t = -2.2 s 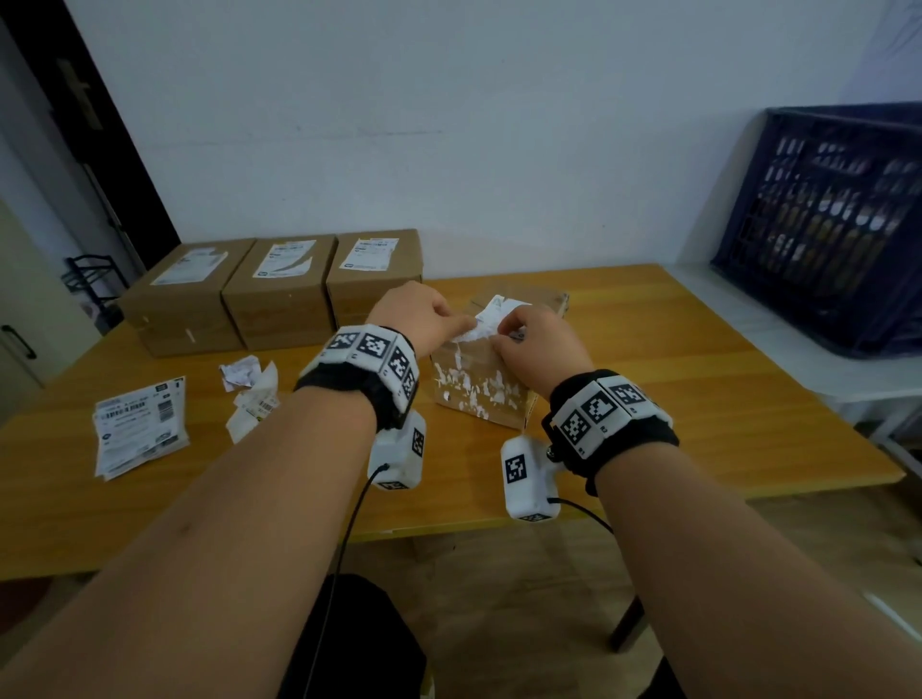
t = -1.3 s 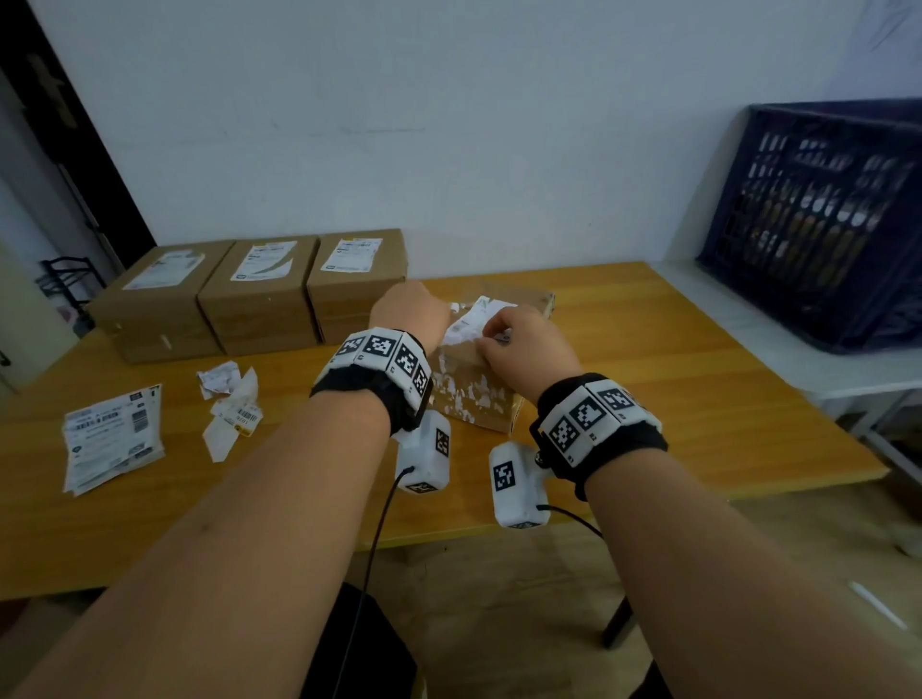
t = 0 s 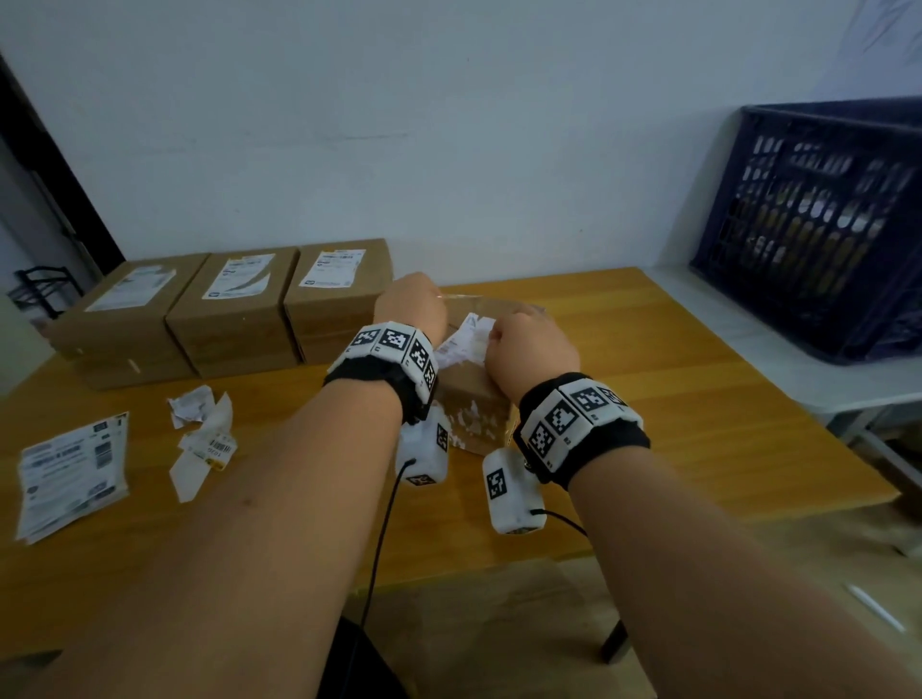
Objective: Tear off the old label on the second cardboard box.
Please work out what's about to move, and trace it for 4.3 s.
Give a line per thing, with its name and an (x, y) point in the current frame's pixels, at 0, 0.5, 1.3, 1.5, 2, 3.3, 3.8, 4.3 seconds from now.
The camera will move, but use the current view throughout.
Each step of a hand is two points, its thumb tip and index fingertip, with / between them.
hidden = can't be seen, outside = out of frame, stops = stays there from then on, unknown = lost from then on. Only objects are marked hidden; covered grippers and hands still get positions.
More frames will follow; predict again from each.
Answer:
cardboard box with torn label and white residue: (477, 375) (474, 373) (482, 383) (483, 383) (486, 383) (488, 400) (476, 376) (477, 360)
left hand: (427, 291)/(434, 301) (402, 310)/(417, 296) (457, 324)/(439, 338) (438, 304)/(441, 292) (438, 295)/(445, 309) (442, 378)/(437, 383) (431, 376)/(448, 354) (422, 355)/(440, 340)
right hand: (507, 334)/(497, 335) (507, 337)/(496, 347) (506, 353)/(477, 336) (506, 352)/(475, 337) (506, 349)/(477, 338) (439, 387)/(450, 392) (450, 364)/(449, 365) (456, 393)/(462, 408)

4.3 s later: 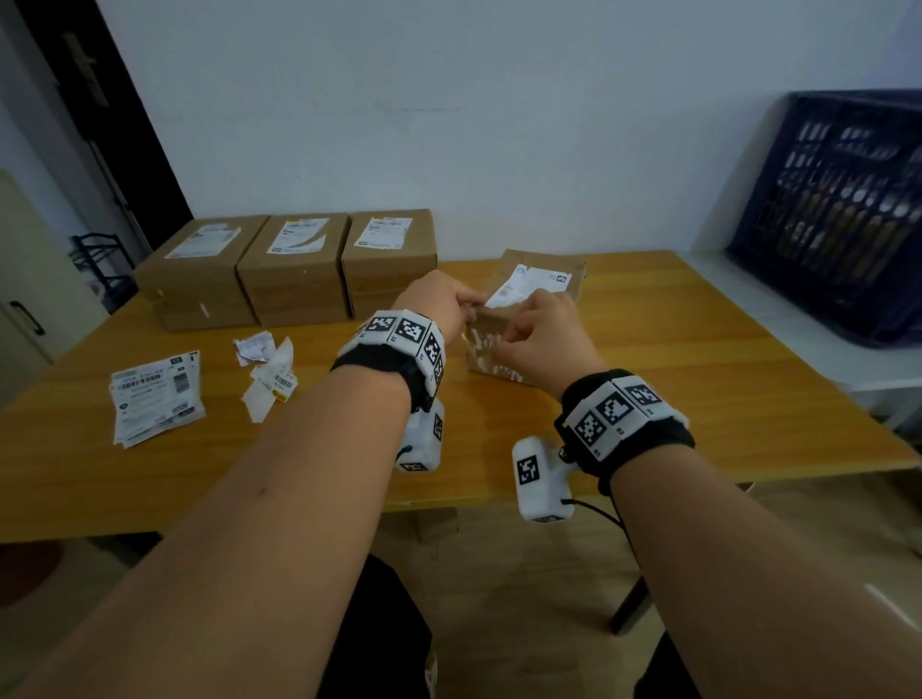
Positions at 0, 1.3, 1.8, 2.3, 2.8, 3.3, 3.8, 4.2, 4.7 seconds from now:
cardboard box with torn label and white residue: (523, 314) (516, 314) (516, 314) (516, 314) (516, 314) (517, 317) (508, 328) stops
translucent backing paper with label scraps: (269, 380) (269, 380) (271, 389) (281, 382) (285, 381) stops
left hand: (473, 307)/(489, 296) (240, 355)/(236, 347) (247, 371)/(254, 371) (222, 340)/(234, 348) (308, 308)/(316, 310) (453, 287)/(471, 289) (465, 317)/(470, 308) stops
right hand: (503, 341)/(509, 354) (292, 348)/(293, 350) (279, 381)/(286, 378) (294, 367)/(297, 365) (396, 291)/(377, 299) (541, 296)/(517, 293) (497, 311)/(496, 318) (482, 314)/(501, 325) (488, 307)/(505, 325)

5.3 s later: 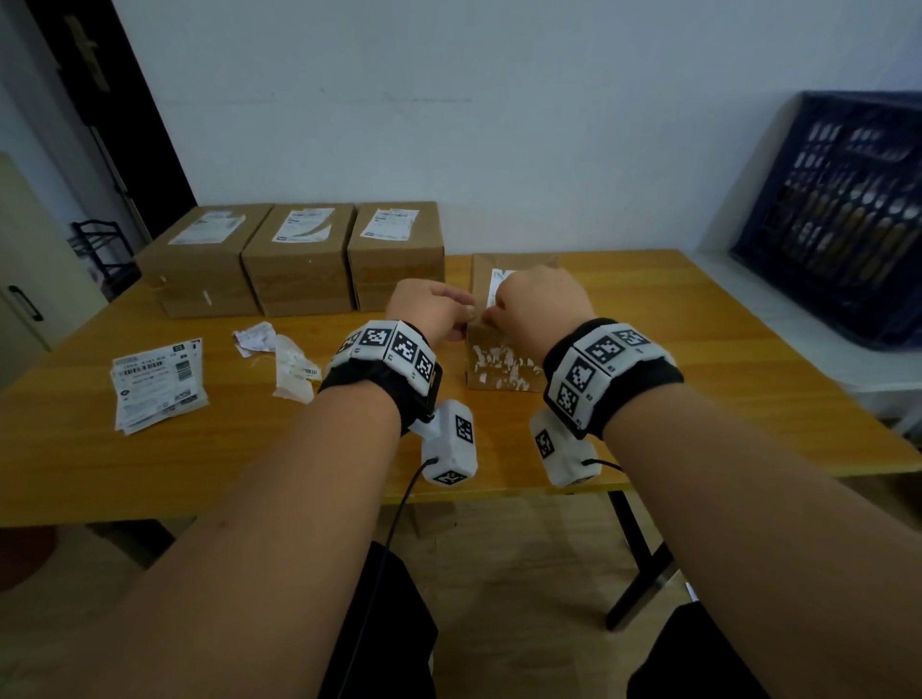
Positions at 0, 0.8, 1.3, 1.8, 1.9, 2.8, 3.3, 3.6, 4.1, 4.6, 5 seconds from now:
left hand: (470, 314)/(478, 304) (470, 310)/(476, 302) (471, 311)/(479, 303) (454, 320)/(472, 303) (448, 317)/(469, 304) (477, 308)/(475, 305) (476, 306)/(477, 303) (475, 306)/(473, 303) (476, 308)/(474, 302) (473, 307)/(482, 298) (474, 293)/(481, 285)
right hand: (488, 300)/(519, 315) (494, 296)/(513, 315) (493, 308)/(491, 317) (475, 315)/(494, 311) (472, 322)/(492, 316) (501, 290)/(498, 305) (488, 305)/(483, 308) (492, 304)/(489, 309) (499, 295)/(504, 309) (551, 285)/(531, 283) (526, 300)/(519, 299)

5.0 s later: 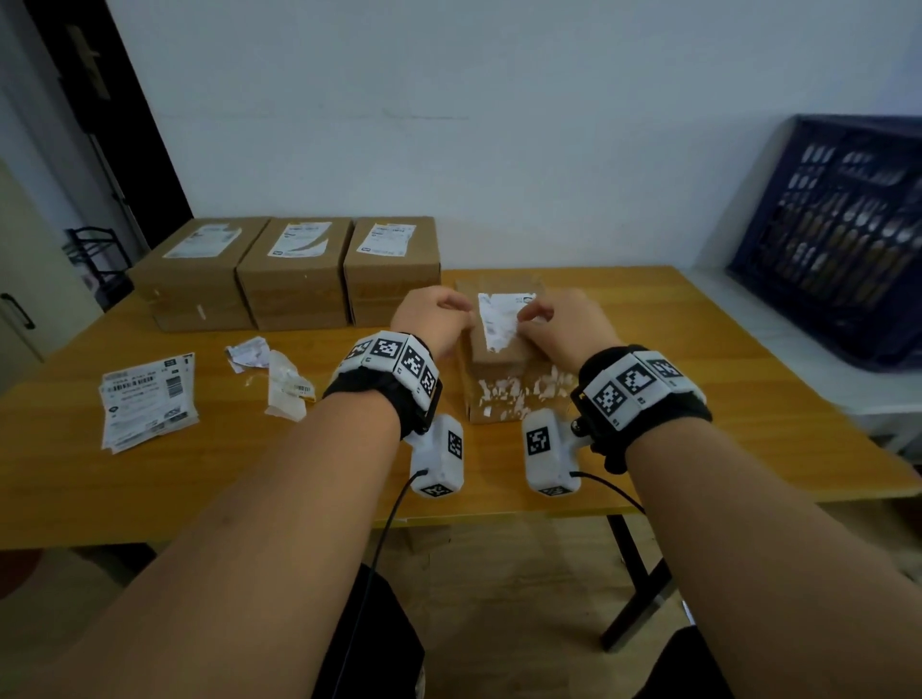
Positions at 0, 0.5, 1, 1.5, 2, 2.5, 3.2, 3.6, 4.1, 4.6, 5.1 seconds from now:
cardboard box with torn label and white residue: (513, 347) (498, 363) (498, 347) (489, 349) stops
left hand: (471, 312)/(478, 304) (444, 301)/(437, 286) (445, 317)/(436, 306) (459, 326)/(442, 314) (459, 325)/(443, 316) (457, 325)/(443, 316) (455, 324)/(443, 315) (457, 323)/(443, 317) (455, 321)/(442, 316) (455, 323)/(442, 318) (456, 322)/(440, 309)
right hand: (523, 319)/(516, 318) (482, 331)/(490, 327) (530, 330)/(515, 331) (470, 326)/(497, 337) (474, 319)/(497, 320) (470, 328)/(505, 322) (479, 334)/(498, 332) (477, 323)/(490, 319) (467, 330)/(487, 335) (484, 315)/(484, 325) (480, 322)/(490, 328)

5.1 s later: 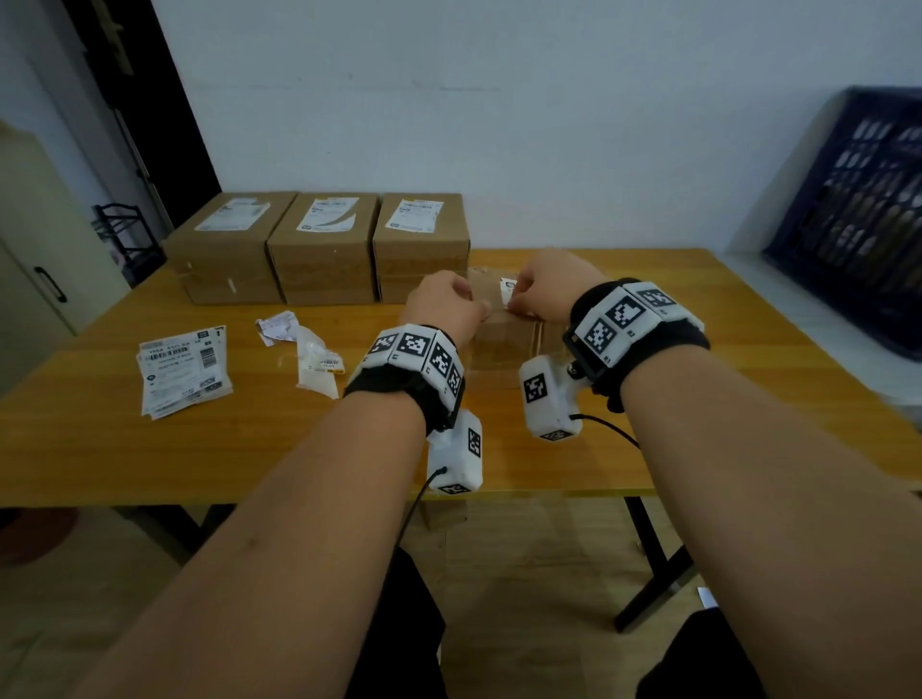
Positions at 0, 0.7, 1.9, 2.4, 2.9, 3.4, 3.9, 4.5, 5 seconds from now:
cardboard box with torn label and white residue: (519, 326) (521, 326) (531, 326) (544, 327) (531, 324) stops
small torn white label piece: hidden hidden (540, 288) (567, 264) (456, 260) (325, 331) (326, 344) (328, 359) (328, 359)
left hand: (489, 298)/(472, 285) (484, 291)/(498, 298) (503, 292)/(503, 293) (498, 296)/(508, 295) (368, 286)/(392, 281) (280, 357)/(284, 361) (293, 363)/(291, 364) (285, 316)/(283, 331) (385, 283)/(402, 294)
right hand: (513, 299)/(522, 306) (530, 282)/(533, 297) (556, 274)/(554, 291) (588, 257)/(574, 263) (469, 258)/(468, 265) (335, 325)/(341, 331) (317, 372)/(326, 370) (360, 323)/(346, 335) (530, 268)/(502, 265)

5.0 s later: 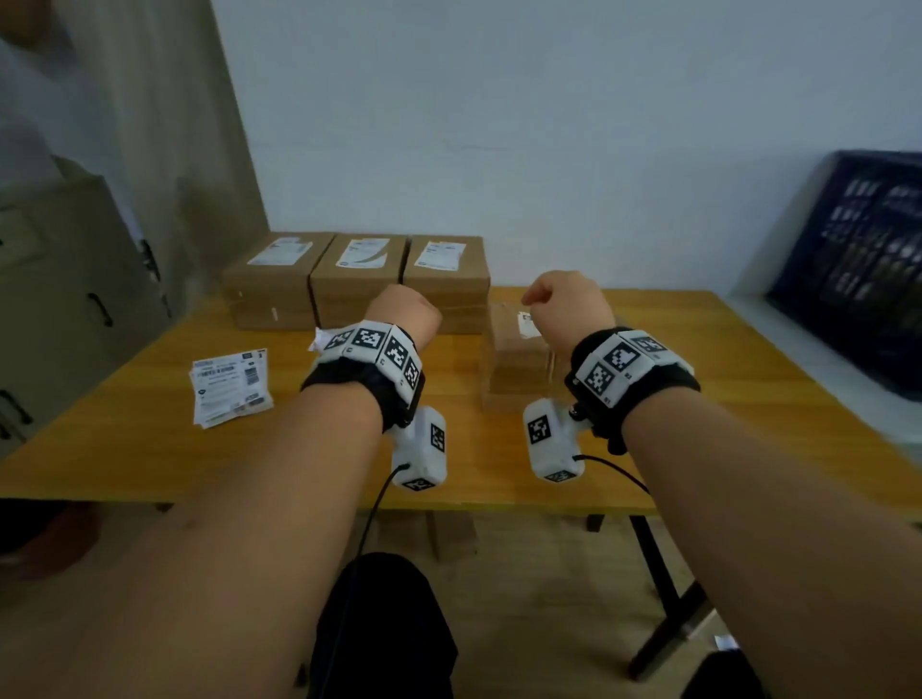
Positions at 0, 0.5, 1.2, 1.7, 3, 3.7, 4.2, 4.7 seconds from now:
cardboard box with torn label and white residue: (536, 355) (550, 362) (573, 364) (587, 358) (588, 358) (593, 356) (602, 354) (600, 354)
left hand: (419, 314)/(432, 324) (474, 311)/(483, 296) (553, 329)/(533, 314) (533, 328)/(542, 329) (572, 341)/(555, 335) (578, 338)/(569, 344) (581, 338)/(576, 340) (571, 332)/(577, 330)
right hand: (547, 303)/(522, 301) (558, 341)/(551, 352) (627, 333)/(599, 328) (631, 344)/(608, 339) (606, 355)/(600, 359) (585, 352)/(592, 355) (598, 352)/(593, 351) (598, 349)/(599, 352)

